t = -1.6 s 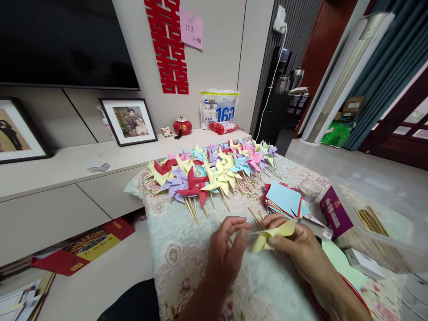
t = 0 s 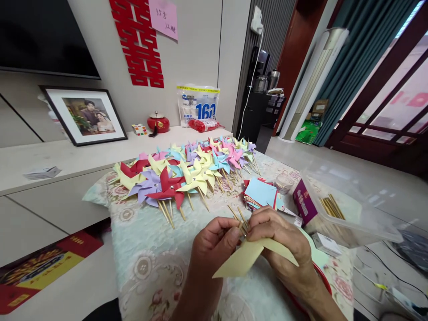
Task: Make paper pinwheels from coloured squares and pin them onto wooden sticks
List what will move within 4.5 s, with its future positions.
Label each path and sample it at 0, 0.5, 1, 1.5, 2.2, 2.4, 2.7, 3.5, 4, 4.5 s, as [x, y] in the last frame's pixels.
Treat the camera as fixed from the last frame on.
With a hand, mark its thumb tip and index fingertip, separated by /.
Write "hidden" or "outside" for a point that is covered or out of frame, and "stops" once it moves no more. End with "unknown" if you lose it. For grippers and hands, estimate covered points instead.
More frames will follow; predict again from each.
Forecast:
yellow paper pinwheel: [255, 254] [261, 252] [257, 252] [254, 251] [253, 251] [254, 253] [254, 253] [249, 230] [228, 225] [226, 224]
wooden stick: [240, 226] [245, 232] [244, 232] [242, 233] [242, 234] [242, 237] [239, 238] [231, 243] hidden hidden
left hand: [242, 227]/[240, 229] [249, 232]/[247, 236] [246, 232]/[244, 239] [242, 234]/[241, 240] [240, 238]/[243, 243] [240, 242]/[245, 244] [239, 245]/[247, 243] [246, 248]/[246, 243] [232, 224]/[233, 228] [230, 223]/[230, 228]
right hand: [254, 235]/[248, 246] [254, 237]/[251, 240] [252, 239]/[249, 241] [250, 238]/[248, 241] [251, 237]/[250, 240] [252, 239]/[246, 233] [255, 237]/[247, 235] [246, 226]/[248, 230] [251, 220]/[249, 202] [241, 233]/[234, 217]

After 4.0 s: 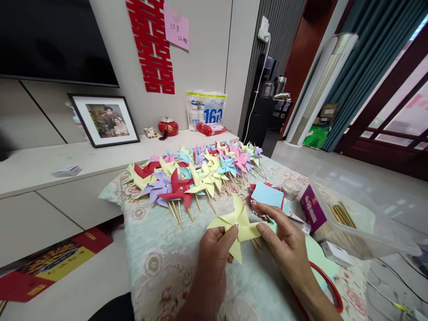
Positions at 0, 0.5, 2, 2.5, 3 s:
yellow paper pinwheel: [236, 226] [234, 226] [235, 229] [223, 221] [213, 215]
right hand: [258, 223]/[256, 205] [249, 235]/[242, 219] [248, 235]/[252, 204] [251, 227]/[250, 230] [223, 259]/[233, 262]

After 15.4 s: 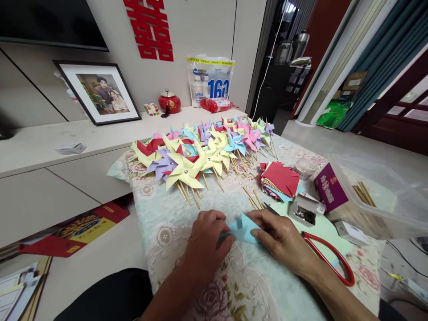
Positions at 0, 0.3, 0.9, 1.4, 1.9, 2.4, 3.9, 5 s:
light blue paper square: [243, 229] [244, 228] [251, 229] [248, 230] [248, 235] [242, 231] [246, 222] [253, 241]
left hand: [228, 236]/[230, 238] [231, 228]/[229, 229] [243, 251]/[251, 237] [243, 251]/[248, 237] [243, 248]/[247, 245] [247, 270]/[244, 245] [241, 227]/[238, 229] [250, 231]/[246, 230]
right hand: [253, 229]/[246, 221] [259, 228]/[250, 202] [262, 224]/[258, 226] [264, 236]/[256, 221] [259, 237]/[252, 222] unknown

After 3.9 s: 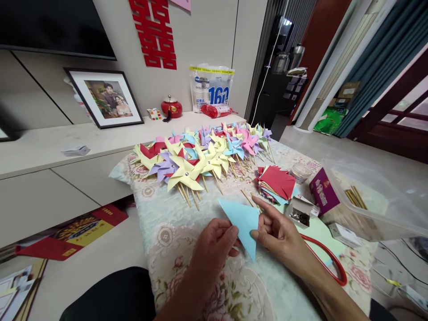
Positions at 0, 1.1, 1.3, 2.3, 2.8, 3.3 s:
light blue paper square: [243, 223] [250, 241] [251, 237] [251, 233] [251, 236] [247, 231]
left hand: [238, 227]/[236, 230] [247, 230]/[243, 230] [242, 232]/[243, 231] [249, 235]/[249, 235] [245, 239]/[248, 230] [237, 231]/[241, 238]
right hand: [252, 230]/[252, 198] [256, 227]/[250, 224] [262, 215]/[250, 212] [255, 224]/[257, 232] [252, 228]/[253, 236] [255, 230]/[252, 236]

